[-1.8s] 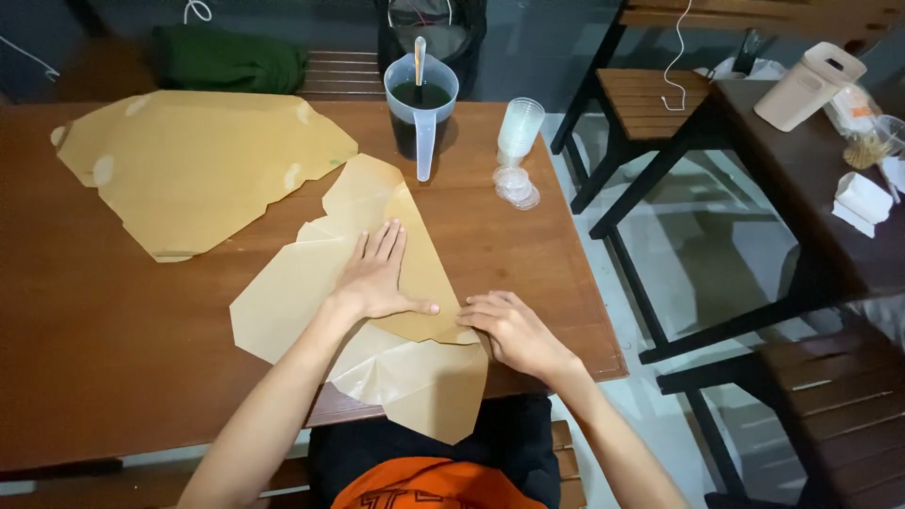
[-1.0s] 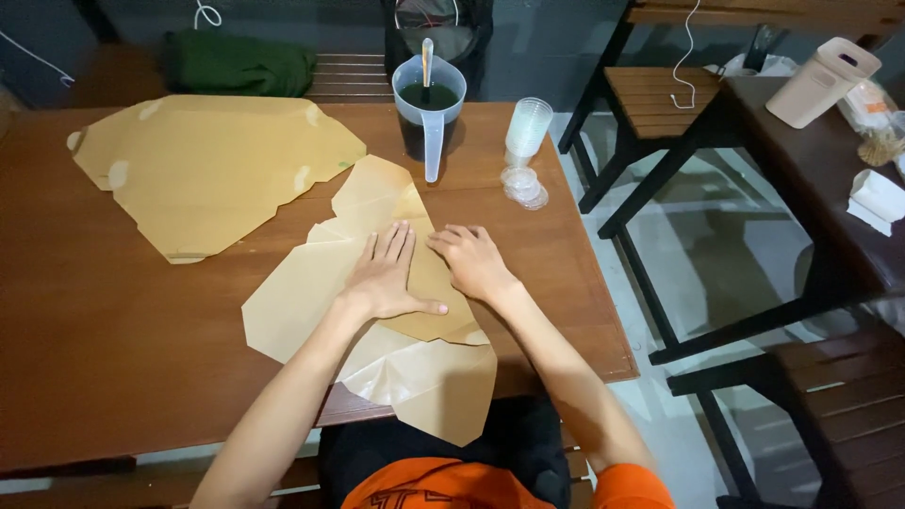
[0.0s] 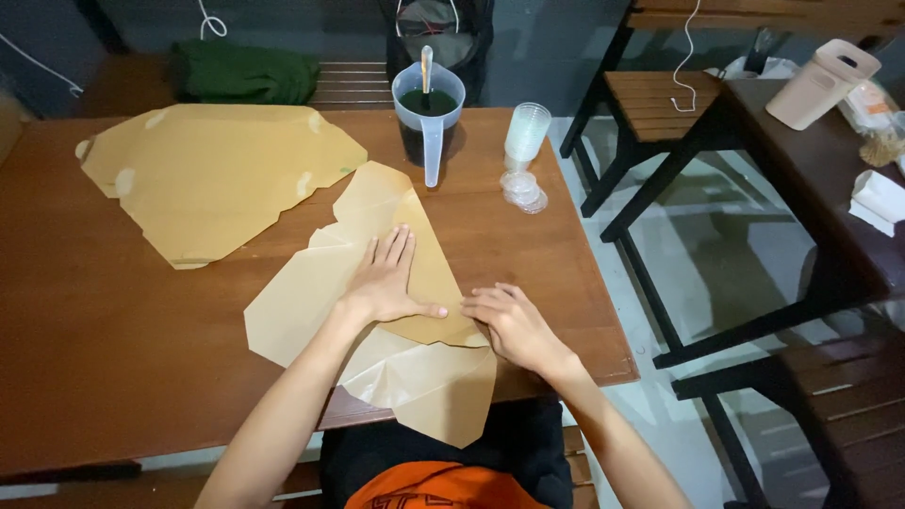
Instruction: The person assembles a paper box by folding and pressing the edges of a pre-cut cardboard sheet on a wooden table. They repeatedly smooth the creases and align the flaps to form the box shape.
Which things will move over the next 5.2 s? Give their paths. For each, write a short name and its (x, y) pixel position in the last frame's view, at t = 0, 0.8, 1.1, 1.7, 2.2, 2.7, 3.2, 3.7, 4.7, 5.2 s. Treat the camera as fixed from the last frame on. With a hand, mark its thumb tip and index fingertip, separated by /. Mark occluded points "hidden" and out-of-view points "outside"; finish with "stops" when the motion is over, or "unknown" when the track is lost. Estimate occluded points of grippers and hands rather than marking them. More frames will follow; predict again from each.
right hand: (487, 311)/(463, 316) (462, 266)/(439, 260) (453, 245)/(429, 237) (482, 309)/(459, 312) (491, 323)/(473, 330) (470, 295)/(457, 297) (453, 251)/(428, 234) (463, 278)/(447, 283) (483, 314)/(465, 313) (456, 252)/(436, 247)

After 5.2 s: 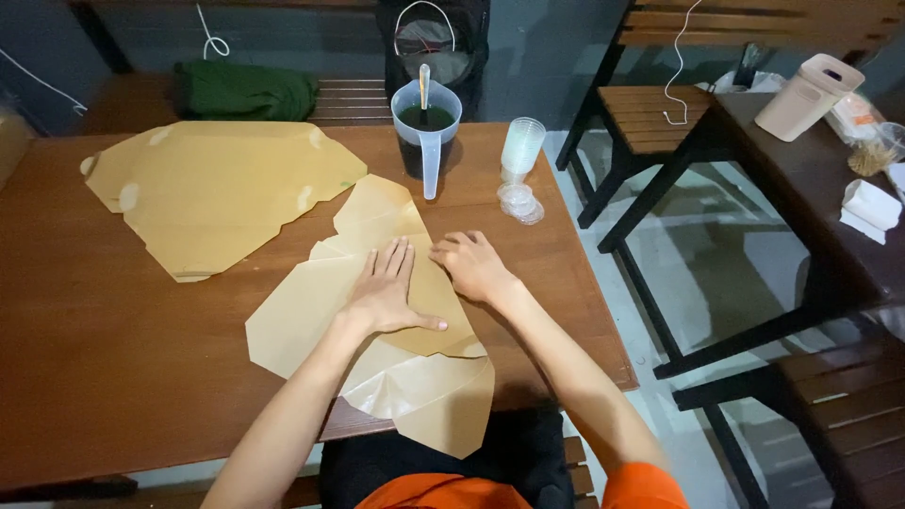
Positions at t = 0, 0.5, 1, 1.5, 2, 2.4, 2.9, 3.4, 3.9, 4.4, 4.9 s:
right hand: (455, 265)/(435, 260) (451, 271)/(438, 263) (498, 334)/(471, 329) (490, 342)/(472, 337) (479, 319)/(461, 309) (455, 274)/(444, 267) (441, 262)/(430, 252) (476, 329)/(459, 329) (486, 332)/(461, 329) (458, 279)/(433, 268) (465, 278)/(433, 259)

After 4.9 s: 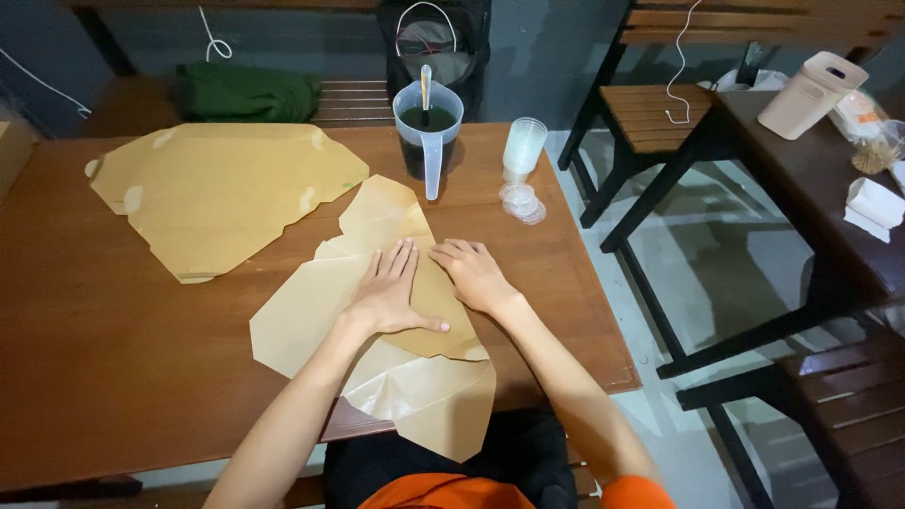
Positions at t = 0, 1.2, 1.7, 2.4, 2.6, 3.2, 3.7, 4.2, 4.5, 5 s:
right hand: (466, 276)/(434, 258) (461, 287)/(440, 281) (457, 267)/(427, 252) (487, 324)/(466, 334) (490, 321)/(465, 328) (454, 258)/(424, 248) (476, 296)/(447, 302) (481, 322)/(461, 325) (466, 283)/(438, 278) (455, 257)/(423, 248)

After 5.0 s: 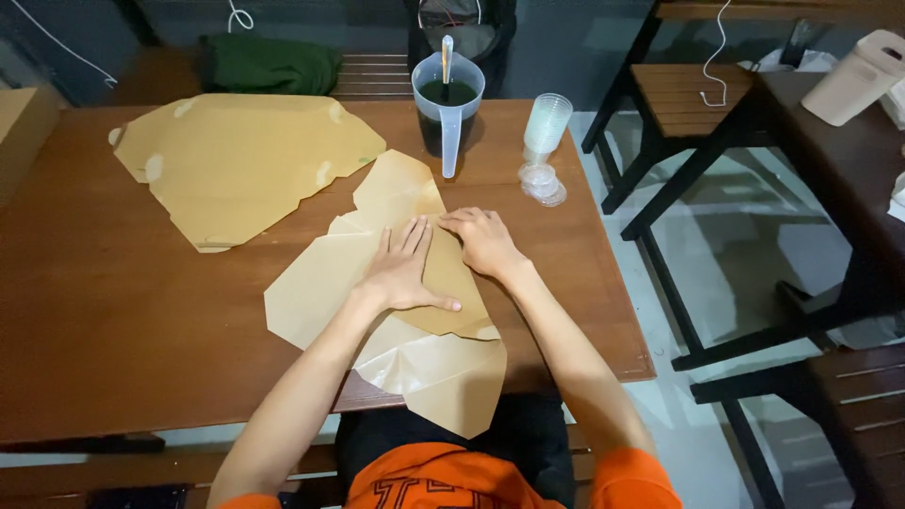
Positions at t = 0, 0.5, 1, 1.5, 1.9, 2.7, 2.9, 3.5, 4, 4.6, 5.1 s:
pre-cut cardboard box sheet with glossy cream inside: (409, 294) (408, 293) (402, 289) (396, 288) (385, 278) (380, 290) (381, 279) (381, 282) (373, 285) (357, 294) (356, 295)
left hand: (460, 313)/(429, 229) (460, 312)/(429, 230) (453, 268)/(411, 210) (389, 231)/(374, 210) (387, 226)/(394, 215) (373, 184)/(345, 167) (449, 256)/(404, 199) (452, 324)/(439, 241) (466, 315)/(442, 242) (453, 322)/(446, 253) (458, 295)/(443, 243)
right hand: (474, 238)/(442, 228) (496, 287)/(470, 296) (499, 295)/(488, 309) (481, 342)/(483, 316) (494, 283)/(497, 272) (512, 276)/(527, 236) (513, 270)/(528, 231) (525, 253)/(542, 219) (477, 280)/(495, 228) (446, 340)/(462, 275) (450, 348)/(470, 288)

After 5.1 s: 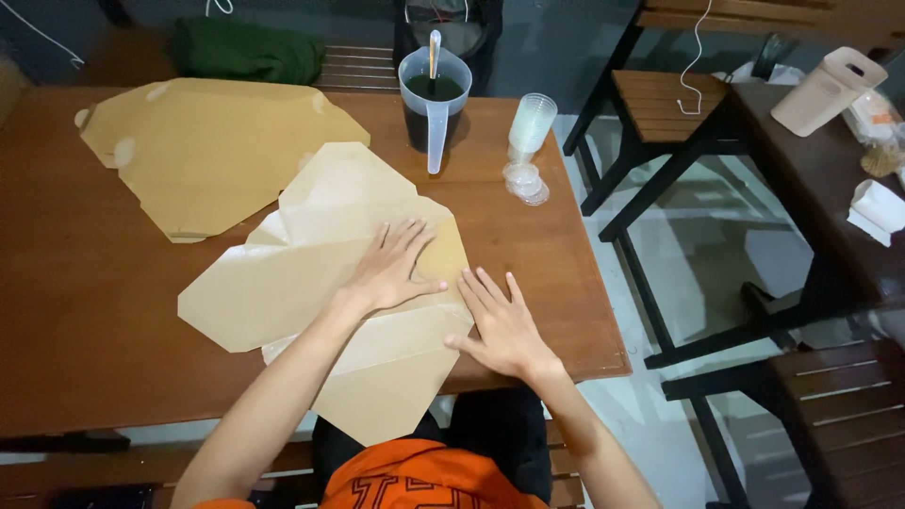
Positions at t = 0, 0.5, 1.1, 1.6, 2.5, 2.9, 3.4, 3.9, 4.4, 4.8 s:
right hand: (440, 341)/(460, 282) (424, 253)/(440, 226) (452, 318)/(462, 271) (456, 349)/(470, 296) (430, 251)/(438, 228) (451, 297)/(457, 265) (458, 339)/(470, 297) (433, 277)/(451, 249) (439, 280)/(452, 251) (459, 338)/(471, 301)

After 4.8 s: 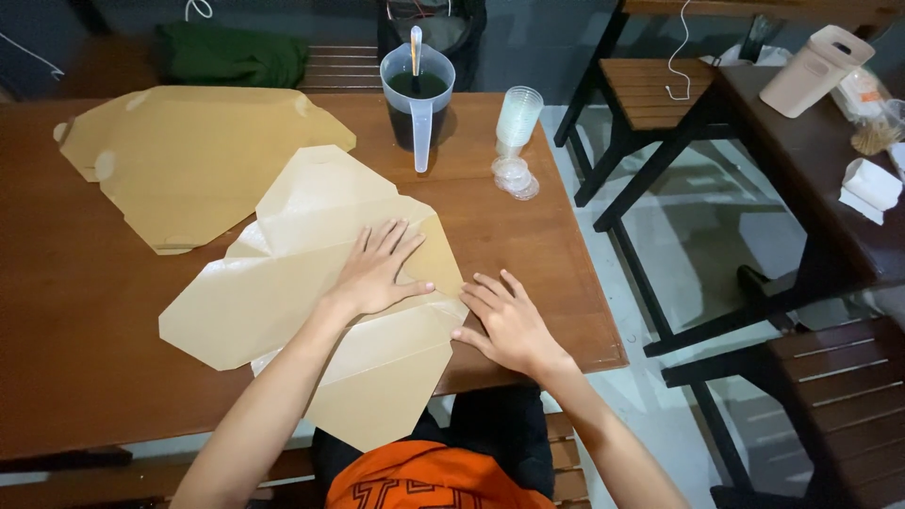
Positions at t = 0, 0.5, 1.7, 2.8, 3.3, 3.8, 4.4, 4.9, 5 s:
right hand: (451, 335)/(463, 297) (450, 333)/(462, 296) (450, 296)/(456, 273) (433, 243)/(433, 233) (465, 277)/(449, 265) (456, 316)/(459, 298) (423, 265)/(439, 246) (425, 257)/(437, 236) (431, 265)/(442, 244)

